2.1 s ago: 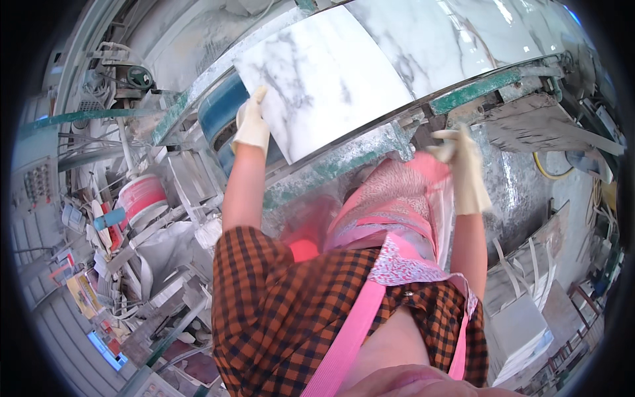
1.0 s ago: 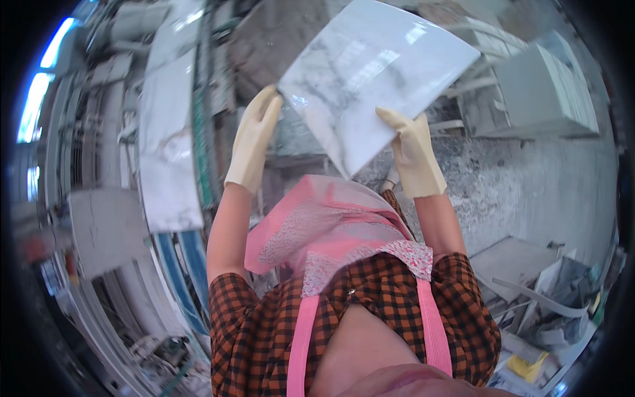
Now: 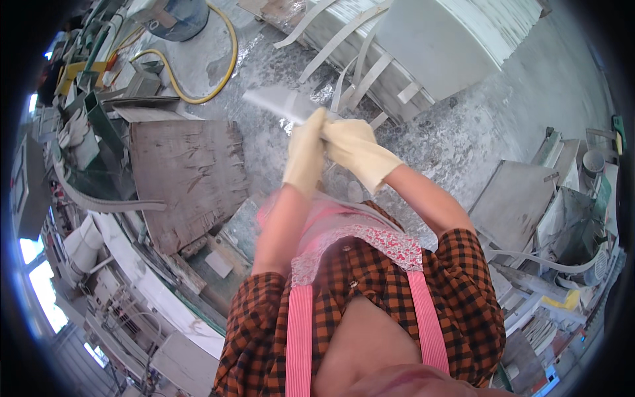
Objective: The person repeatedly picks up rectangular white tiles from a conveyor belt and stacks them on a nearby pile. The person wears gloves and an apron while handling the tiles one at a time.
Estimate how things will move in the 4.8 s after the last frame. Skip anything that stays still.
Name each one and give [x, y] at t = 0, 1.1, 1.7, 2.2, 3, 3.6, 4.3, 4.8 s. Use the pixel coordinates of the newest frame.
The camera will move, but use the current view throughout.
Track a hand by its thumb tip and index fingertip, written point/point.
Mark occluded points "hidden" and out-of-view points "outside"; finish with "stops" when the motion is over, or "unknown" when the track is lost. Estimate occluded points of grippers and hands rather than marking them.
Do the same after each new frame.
white marble tile with dark grey veins: [288, 105] outside outside outside outside outside outside outside
left hand: [319, 111]/[324, 113] outside outside outside outside outside [327, 20]/[329, 18] [263, 80]/[257, 79]
right hand: [322, 142]/[327, 136] outside outside [469, 3]/outside [467, 4]/outside [466, 5]/outside outside outside

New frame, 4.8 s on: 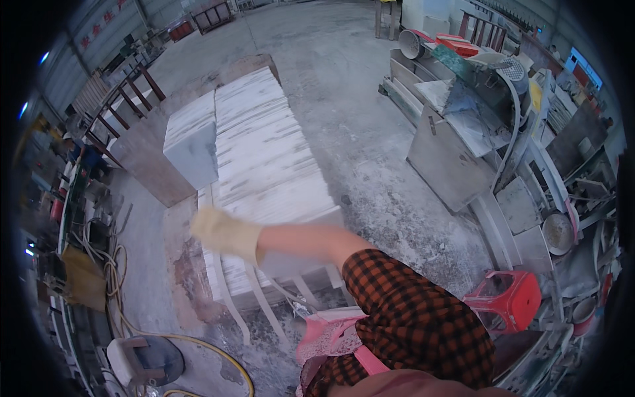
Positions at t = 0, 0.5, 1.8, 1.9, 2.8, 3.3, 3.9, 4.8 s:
left hand: [263, 369]/[259, 370] [311, 376]/[303, 380] outside outside outside outside outside outside
right hand: [208, 235]/[208, 233] [370, 297]/[366, 291] [453, 304]/[446, 297] [451, 295]/[446, 289] [443, 277]/[443, 275] [407, 340]/[405, 337] [408, 391]/[399, 390] [409, 386]/[404, 381]

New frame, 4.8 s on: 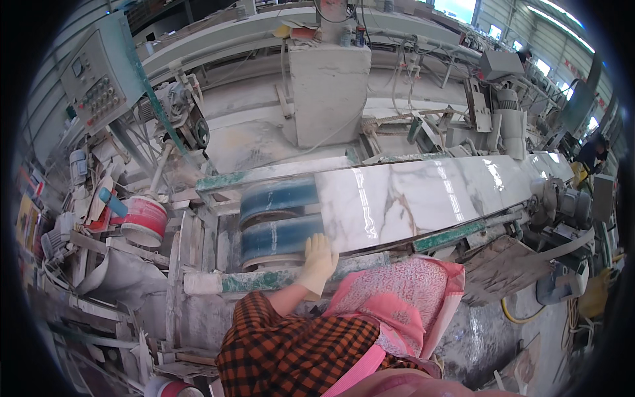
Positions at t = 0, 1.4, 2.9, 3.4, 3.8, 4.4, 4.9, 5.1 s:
white marble tile with brown-streaked edge: [361, 206] [361, 206] [403, 213] [490, 297] [494, 320] [478, 287] [477, 290] [480, 295]
left hand: [336, 252]/[324, 237] [310, 229]/[304, 217] [348, 211]/[357, 217] [449, 275]/[447, 282] [460, 294]/[459, 298] [432, 264]/[434, 270] [464, 265]/[468, 255] [483, 310]/[484, 286]
right hand: [434, 345]/[431, 346] [432, 364]/[429, 363] [390, 244]/[401, 233] [484, 330]/[487, 319] [485, 357]/[495, 345] [464, 331]/[476, 321] [502, 319]/[493, 305] [491, 319]/[480, 310]

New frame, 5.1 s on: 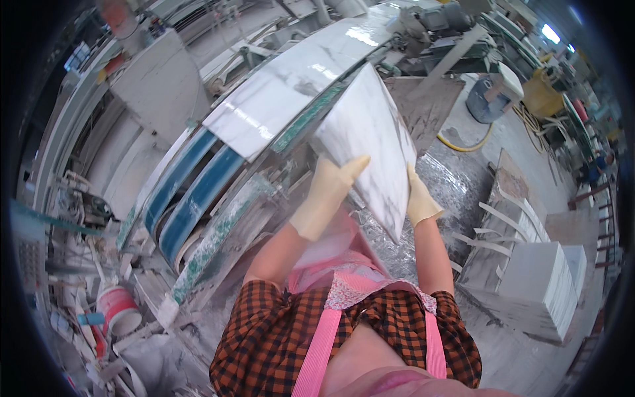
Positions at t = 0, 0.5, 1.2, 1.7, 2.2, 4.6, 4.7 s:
white marble tile with brown-streaked edge: [369, 147] [407, 154] [498, 177] [544, 187] [555, 165] [571, 246] [572, 246]
left hand: [364, 159]/[352, 136] [403, 189]/[389, 166] [527, 135]/[519, 169] [552, 171]/[543, 173] [550, 155]/[546, 158] [556, 254]/[555, 255] [558, 254]/[556, 256]
right hand: [411, 161]/[394, 160] [432, 177]/[413, 174] [510, 205]/[493, 194] [530, 220]/[515, 215] [551, 211]/[540, 210] [562, 285]/[565, 293] [562, 284]/[565, 293]

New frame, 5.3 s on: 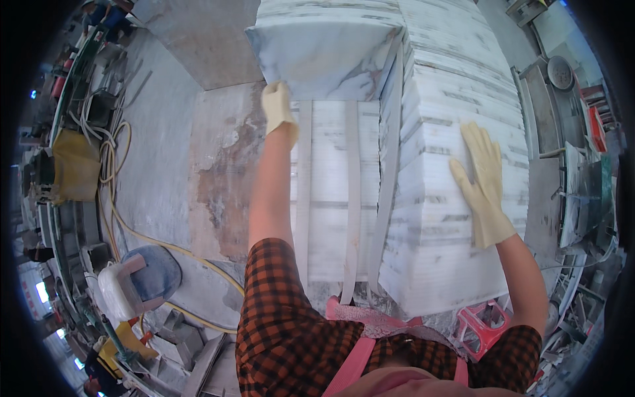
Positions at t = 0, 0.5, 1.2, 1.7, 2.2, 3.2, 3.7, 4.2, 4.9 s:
white marble tile with brown-streaked edge: [325, 62] [326, 60] [354, 68] stops
left hand: [286, 83]/[283, 79] [280, 94]/[278, 85] [322, 142]/[308, 130] [291, 343]/[292, 341] [356, 394]/[355, 392] outside stops
right hand: [455, 164]/[466, 129] [458, 171]/[469, 133] [453, 166]/[466, 133] [439, 144]/[452, 115] [372, 368]/[360, 370] [378, 369]/[371, 364] outside outside outside

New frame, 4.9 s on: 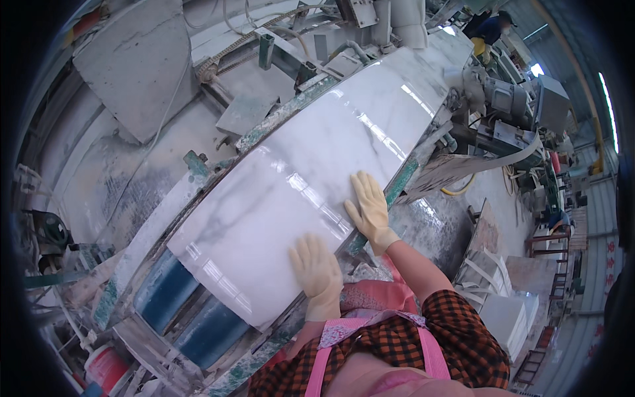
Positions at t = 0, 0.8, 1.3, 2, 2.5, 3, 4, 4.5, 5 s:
white marble tile with soft grey veins: [255, 243] [255, 243] [255, 243] [255, 243] [255, 243] [255, 243] [227, 255] [217, 257] [208, 248]
left hand: [330, 254]/[318, 238] [329, 263]/[322, 246] [329, 265]/[322, 251] [326, 267]/[318, 253] [320, 255]/[307, 242] [277, 244]/[265, 231] [184, 279]/[184, 279] [155, 248]/[156, 237] [161, 250]/[152, 229]
right hand: [349, 201]/[356, 175] [353, 204]/[353, 185] [354, 208]/[350, 189] [352, 211]/[346, 196] [347, 208]/[340, 193] [433, 261]/[438, 249] [433, 306]/[431, 301] [421, 299]/[417, 301] [427, 308]/[422, 310]

